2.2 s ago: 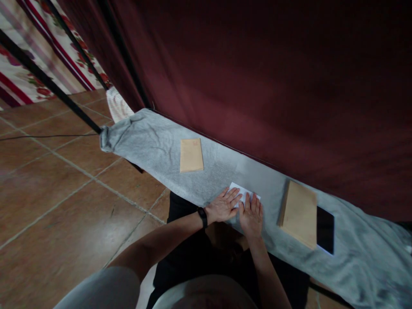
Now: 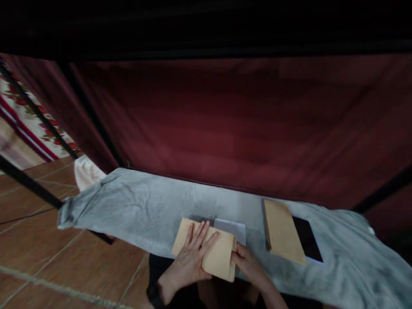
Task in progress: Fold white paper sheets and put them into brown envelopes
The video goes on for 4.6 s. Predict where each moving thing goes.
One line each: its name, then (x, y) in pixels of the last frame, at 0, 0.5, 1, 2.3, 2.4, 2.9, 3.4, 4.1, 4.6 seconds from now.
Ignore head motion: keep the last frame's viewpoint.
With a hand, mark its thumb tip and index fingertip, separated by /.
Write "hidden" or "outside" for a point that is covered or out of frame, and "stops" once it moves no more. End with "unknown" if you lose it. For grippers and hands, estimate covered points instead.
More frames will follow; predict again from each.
brown envelope: (205, 249) (213, 250) (219, 248) (201, 229) (198, 226) (191, 220) stops
left hand: (210, 277)/(217, 236) (215, 264)/(227, 238) (218, 262)/(225, 233) (197, 242)/(204, 216) (195, 240)/(202, 213) (206, 239)/(209, 215) (225, 261)/(222, 237) (233, 245)/(232, 228) (222, 242)/(222, 222)
right hand: (228, 252)/(220, 247) (240, 255)/(235, 250) unknown

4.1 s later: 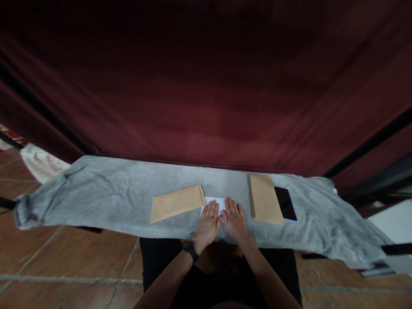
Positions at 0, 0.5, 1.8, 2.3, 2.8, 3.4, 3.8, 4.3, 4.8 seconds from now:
folded white paper: (218, 208) (218, 209) (212, 213) (217, 210) (225, 201) (221, 203) (223, 206) (220, 204) hidden
brown envelope: (178, 203) (178, 203) (179, 206) (178, 208) (177, 210) (181, 212) (182, 211) (191, 210) (196, 210)
left hand: (221, 219)/(220, 204) (210, 218)/(209, 201) (190, 219)/(188, 191) (185, 219)/(183, 192) (182, 222)/(181, 194) (186, 226)/(186, 196) (188, 225)/(188, 196) (197, 225)/(196, 195) (201, 226)/(202, 196)
right hand: (225, 213)/(225, 201) (223, 211)/(224, 200) (196, 197)/(198, 203) (226, 206)/(228, 200) (238, 195)/(239, 197) (233, 195)/(232, 197) (232, 195)/(232, 197) (226, 199)/(224, 199) (220, 208)/(216, 208)

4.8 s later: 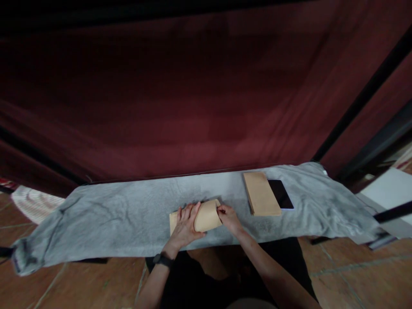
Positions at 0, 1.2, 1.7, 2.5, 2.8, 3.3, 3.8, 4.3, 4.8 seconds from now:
brown envelope: (196, 219) (207, 199) (208, 196) (206, 202) stops
left hand: (203, 233)/(199, 204) (202, 218)/(197, 215) (207, 218)/(205, 207) (216, 202)/(215, 192) (216, 193)/(216, 184) (217, 210)/(219, 199) (215, 229)/(218, 217) (211, 229)/(217, 222) (212, 229)/(217, 223)
right hand: (219, 212)/(215, 213) (220, 213)/(219, 208) (222, 215)/(223, 215) (220, 227)/(214, 220) (220, 226)/(213, 220) (220, 227)/(214, 220) (220, 229)/(215, 225) (220, 227)/(216, 225) (219, 223)/(216, 220)

